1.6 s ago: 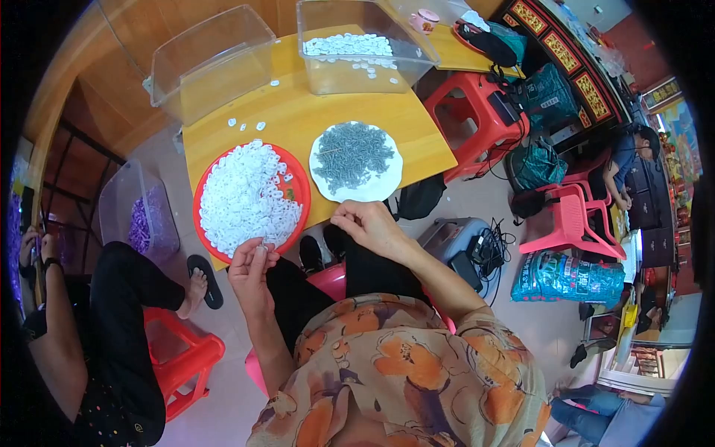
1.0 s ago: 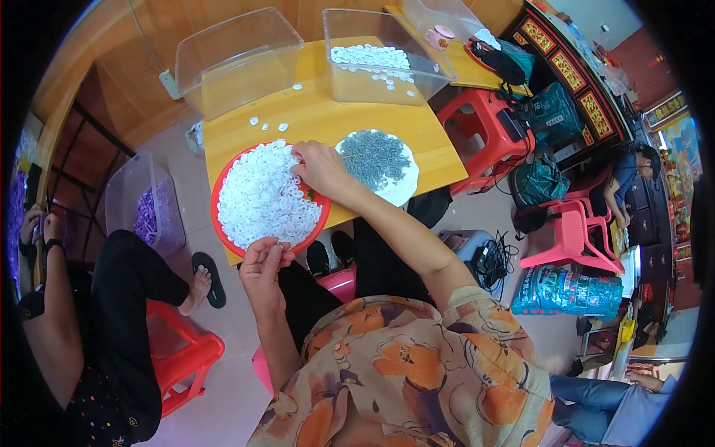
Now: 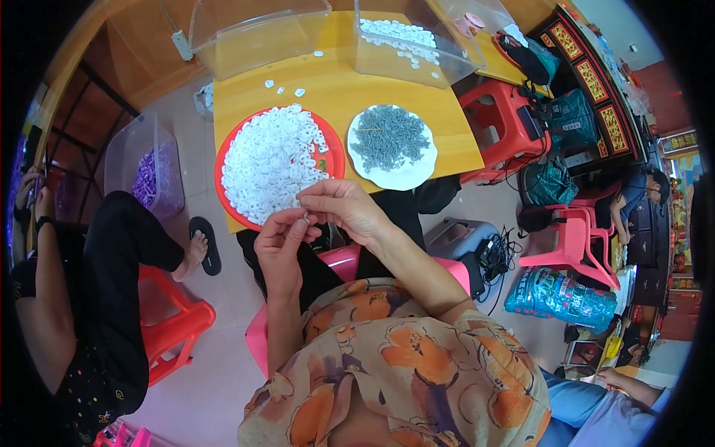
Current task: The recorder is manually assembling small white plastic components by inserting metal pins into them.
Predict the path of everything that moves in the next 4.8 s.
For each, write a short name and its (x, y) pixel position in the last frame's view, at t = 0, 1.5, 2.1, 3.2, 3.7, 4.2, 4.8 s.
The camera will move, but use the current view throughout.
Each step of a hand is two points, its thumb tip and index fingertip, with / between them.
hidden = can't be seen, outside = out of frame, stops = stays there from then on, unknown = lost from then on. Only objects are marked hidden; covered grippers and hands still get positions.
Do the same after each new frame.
small white plastic piece: (304, 215) (302, 215) (308, 223) (325, 187) (309, 194) (309, 203) (309, 208)
left hand: (304, 222)/(305, 210) (305, 224)/(297, 203) (312, 231)/(312, 209) (298, 218)/(306, 207) (296, 209)/(301, 194) (303, 209)/(308, 193) (306, 211)/(309, 200)
right hand: (311, 199)/(303, 195) (318, 214)/(313, 202) (323, 225)/(330, 203) (341, 182)/(329, 179) (323, 185)/(322, 174) (323, 197)/(320, 191) (322, 200)/(314, 197)

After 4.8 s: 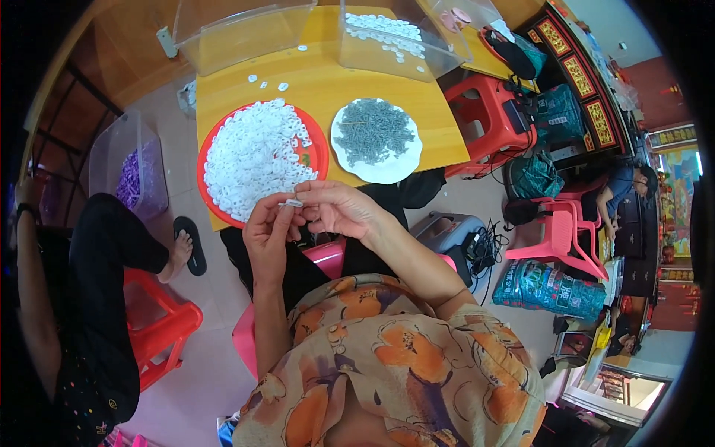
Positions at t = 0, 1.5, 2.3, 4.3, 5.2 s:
small white plastic piece: hidden (282, 178) (282, 183) (263, 180) (297, 194)
left hand: (290, 206)/(293, 195) (284, 182)/(287, 174) (282, 188)/(283, 177) (268, 184)/(269, 179) (299, 194)/(302, 186)
right hand: (306, 195)/(299, 191) (355, 154)/(349, 144) (317, 188)/(319, 182) (337, 163)/(339, 162) (316, 192)/(312, 197)

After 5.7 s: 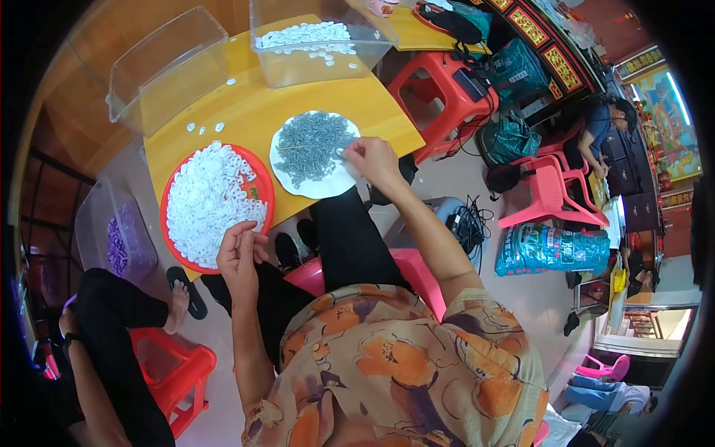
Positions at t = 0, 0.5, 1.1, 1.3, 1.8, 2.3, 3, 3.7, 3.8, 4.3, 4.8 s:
left hand: (251, 232)/(256, 225) (251, 232)/(256, 224) (252, 232)/(257, 224) (251, 232)/(257, 224) (250, 235)/(256, 227) (249, 233)/(254, 226) (278, 263)/(280, 251) (280, 292)/(283, 279) (278, 290)/(280, 276) (278, 281)/(276, 264) (290, 290)/(273, 263)
right hand: (347, 155)/(353, 156) (337, 170)/(337, 170) (339, 161)/(343, 158) (339, 159)/(346, 157) outside outside (494, 436)/(500, 435) (326, 164)/(337, 156) (327, 161)/(336, 152) (333, 151)/(332, 149) (308, 282)/(293, 273)

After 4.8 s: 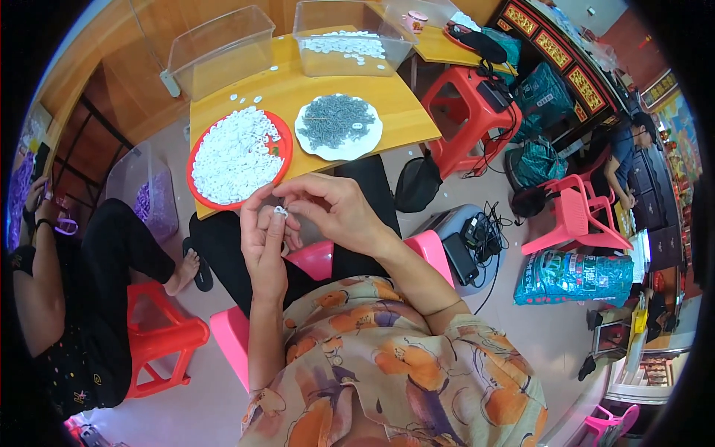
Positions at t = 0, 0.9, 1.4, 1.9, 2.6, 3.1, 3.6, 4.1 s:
white plastic cap with two holes: (356, 125) (356, 125) (356, 125) (356, 125) (356, 125) (355, 125) (306, 162) (292, 200)
left hand: (280, 213)/(273, 188) (288, 215)/(279, 191) (295, 217)/(280, 188) (293, 216)/(276, 187) (288, 215)/(270, 188) (280, 210)/(268, 188) (285, 212)/(272, 189) (285, 219)/(269, 194)
right hand: (299, 206)/(287, 192) (307, 206)/(296, 184) (309, 213)/(308, 193) (310, 211)/(310, 206) (309, 203)/(306, 202) (357, 124)/(362, 122) (320, 162)/(320, 164) (309, 198)/(303, 206)

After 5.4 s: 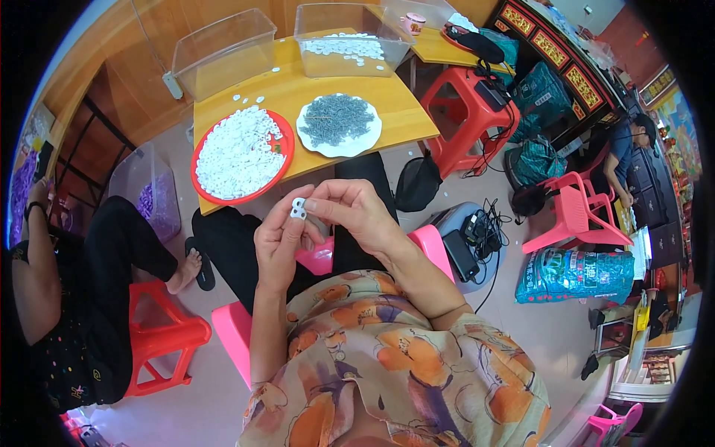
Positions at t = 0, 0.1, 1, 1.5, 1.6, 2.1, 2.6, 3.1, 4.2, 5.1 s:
small white plastic piece: (297, 215) (297, 216) (295, 214) (289, 224) (289, 226) (295, 230) (297, 224) (296, 226) (290, 236) (293, 235)
white plastic cap with two holes: (298, 205) (299, 207) (298, 208) (295, 221) (296, 224) (303, 228) (308, 218) (309, 219) (312, 232) (316, 233)
left hand: (305, 216)/(308, 190) (304, 217)/(309, 193) (299, 217)/(303, 197) (286, 226)/(295, 202) (283, 231)/(296, 204) (289, 237)/(302, 212) (289, 223)/(302, 203) (292, 226)/(304, 203) (279, 242)/(293, 214) (279, 237)/(300, 220)
right hand: (316, 205)/(312, 212) (315, 208)/(311, 215) (308, 210)/(307, 223) (305, 234)/(309, 215) (302, 237)/(310, 220) (307, 242)/(318, 231) (302, 238)/(315, 225) (315, 217)/(313, 230) (307, 247)/(309, 225) (307, 249)/(316, 236)

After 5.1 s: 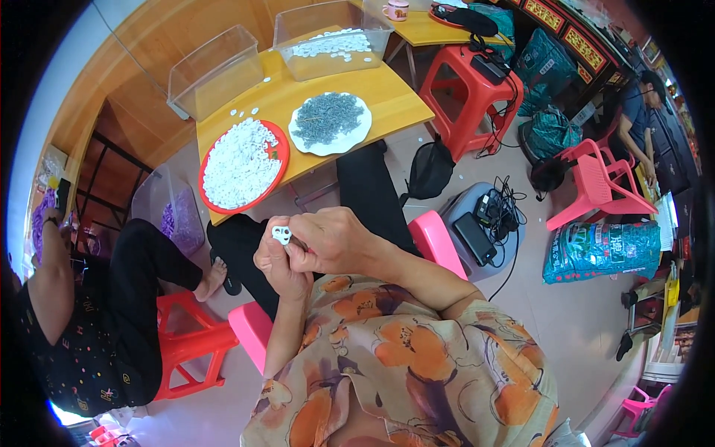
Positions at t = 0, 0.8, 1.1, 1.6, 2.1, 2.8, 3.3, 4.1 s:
small white plastic piece: (281, 236) (279, 216) (278, 214) (275, 209) (288, 78) hidden hidden hidden
white plastic cap with two holes: (280, 232) (277, 213) (276, 211) (275, 206) (286, 74) hidden hidden hidden
left hand: (268, 239)/(289, 221) (269, 217)/(287, 204) (271, 216)/(285, 198) (281, 210)/(285, 192) (274, 203)/(273, 182) (250, 208)/(261, 202) (227, 213)/(238, 210) (269, 183)/(270, 175)
right hand: (295, 247)/(302, 234) (292, 225)/(297, 219) (292, 212)/(294, 221) (288, 206)/(290, 224) (298, 88)/(299, 101) (305, 172)/(309, 181) (282, 140)/(286, 136) (273, 169)/(279, 177)

